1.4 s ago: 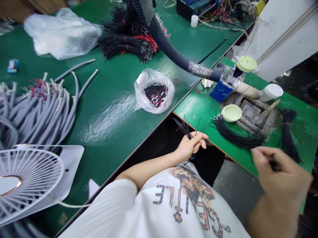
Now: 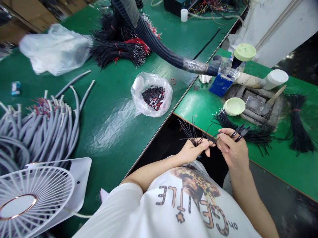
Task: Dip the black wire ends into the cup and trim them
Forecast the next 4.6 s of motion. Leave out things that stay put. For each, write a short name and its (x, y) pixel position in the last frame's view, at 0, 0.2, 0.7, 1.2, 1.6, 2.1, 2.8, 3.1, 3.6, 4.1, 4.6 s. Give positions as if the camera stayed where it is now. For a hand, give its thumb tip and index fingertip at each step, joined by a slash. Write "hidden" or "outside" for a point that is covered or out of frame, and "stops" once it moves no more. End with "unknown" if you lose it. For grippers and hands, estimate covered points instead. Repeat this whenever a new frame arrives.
small bunch of black wires: (195, 141) (194, 141) (187, 130) (200, 139) (199, 138) (198, 136) (198, 138) (198, 138) (198, 138) (197, 136) (197, 138)
black thread snips: (238, 134) (239, 134) (265, 156) (236, 143) (238, 145) (235, 143) (236, 140) (233, 145) (234, 140) stops
left hand: (209, 142)/(212, 150) (207, 139)/(213, 144) (200, 126)/(199, 133) (217, 147)/(215, 153) (216, 145)/(215, 147) (215, 143)/(214, 146) (218, 149)/(215, 148) (216, 146)/(215, 145) (220, 151)/(215, 150) (216, 145)/(214, 146) (218, 146)/(215, 147)
right hand: (220, 135)/(221, 132) (219, 135)/(221, 134) (237, 157)/(241, 160) (217, 146)/(217, 147) (220, 143)/(219, 140) (218, 142)/(217, 137) (217, 144)/(216, 143) (219, 144)/(215, 139) (218, 145)/(216, 144) (218, 143)/(216, 142) (217, 142)/(217, 143)

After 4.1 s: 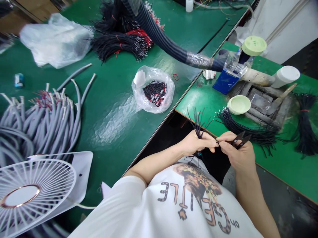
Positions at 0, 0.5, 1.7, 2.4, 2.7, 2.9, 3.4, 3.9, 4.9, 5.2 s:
black thread snips: (240, 140) (238, 142) (235, 138) (236, 137) (235, 137) (234, 138) (222, 142) (218, 146) stops
right hand: (220, 143)/(218, 141) (220, 141)/(220, 143) (217, 141)/(216, 141) (217, 139)/(216, 140) (217, 138)/(216, 139) (217, 138)/(215, 138) (222, 146)/(216, 143) (216, 151)/(212, 139) (215, 151)/(210, 139) (217, 151)/(212, 141)

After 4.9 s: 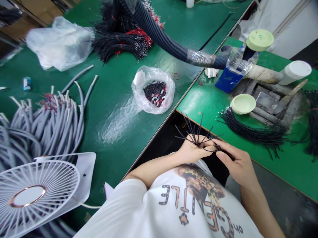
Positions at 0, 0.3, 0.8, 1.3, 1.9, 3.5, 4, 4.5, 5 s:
small bunch of black wires: (197, 140) (195, 138) (194, 139) (183, 138) (157, 134) (209, 142) (199, 140) (196, 133) (193, 131)
black thread snips: (221, 149) (220, 148) (232, 147) (238, 132) (183, 93) (255, 149) (237, 130) (301, 177) (261, 155)
left hand: (222, 153)/(215, 152) (218, 145)/(213, 146) (216, 145)/(212, 148) (200, 143)/(195, 147) (172, 130)/(177, 134) (232, 153)/(228, 154) (216, 149)/(213, 159) (206, 133)/(209, 149) (211, 136)/(213, 141)
right hand: (217, 153)/(212, 140) (219, 153)/(214, 143) (215, 144)/(213, 144) (223, 132)/(226, 138) (169, 100)/(169, 102) (239, 151)/(238, 147) (218, 132)/(218, 130) (264, 165)/(268, 168) unknown

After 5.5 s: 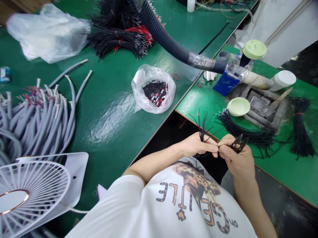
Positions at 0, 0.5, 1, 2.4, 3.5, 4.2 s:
black thread snips: (238, 143) (238, 146) (242, 144) (246, 147) (241, 144) (221, 148)
left hand: (220, 150)/(218, 152) (224, 152)/(218, 148) (220, 146)/(217, 148) (225, 144)/(221, 149) (222, 144)/(219, 149) (223, 146)/(216, 150)
right hand: (221, 147)/(219, 146) (221, 143)/(221, 137) (221, 141)/(224, 135) (224, 143)/(228, 139) (224, 143)/(224, 138) (223, 154)/(216, 140)

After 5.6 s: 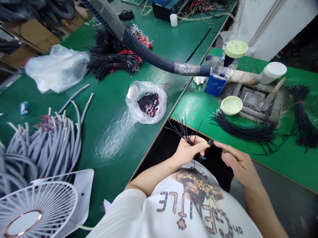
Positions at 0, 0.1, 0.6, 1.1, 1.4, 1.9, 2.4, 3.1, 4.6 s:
small bunch of black wires: (190, 141) (194, 141) (195, 141) (196, 150) (194, 149) (183, 142) (178, 138) (167, 137) (201, 146)
black thread snips: (223, 151) (234, 151) (230, 155) (229, 155) (228, 151) (227, 140) (230, 147) (200, 109) (233, 147)
left hand: (210, 143)/(207, 148) (212, 145)/(209, 149) (213, 145)/(207, 154) (217, 160)/(209, 162) (213, 161)/(207, 163) (200, 149)/(198, 153) (193, 147)/(192, 151) (180, 134)/(186, 138) (219, 153)/(218, 159)
right hand: (222, 154)/(214, 144) (220, 151)/(215, 142) (219, 148)/(213, 149) (216, 159)/(218, 166) (212, 159)/(217, 166) (215, 147)/(216, 154) (220, 151)/(228, 162) (185, 115)/(186, 117) (220, 146)/(219, 150)

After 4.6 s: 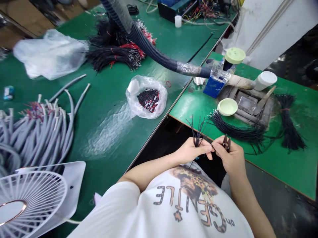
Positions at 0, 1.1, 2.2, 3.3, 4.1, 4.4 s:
small bunch of black wires: (197, 141) (187, 127) (194, 139) stops
black thread snips: (227, 143) hidden (231, 143) (228, 140) (212, 146) (211, 146)
left hand: (214, 148)/(212, 155) (198, 125)/(207, 135) (215, 149)/(213, 154) (213, 147)/(211, 148) (212, 147)/(208, 149) (211, 147)/(207, 150)

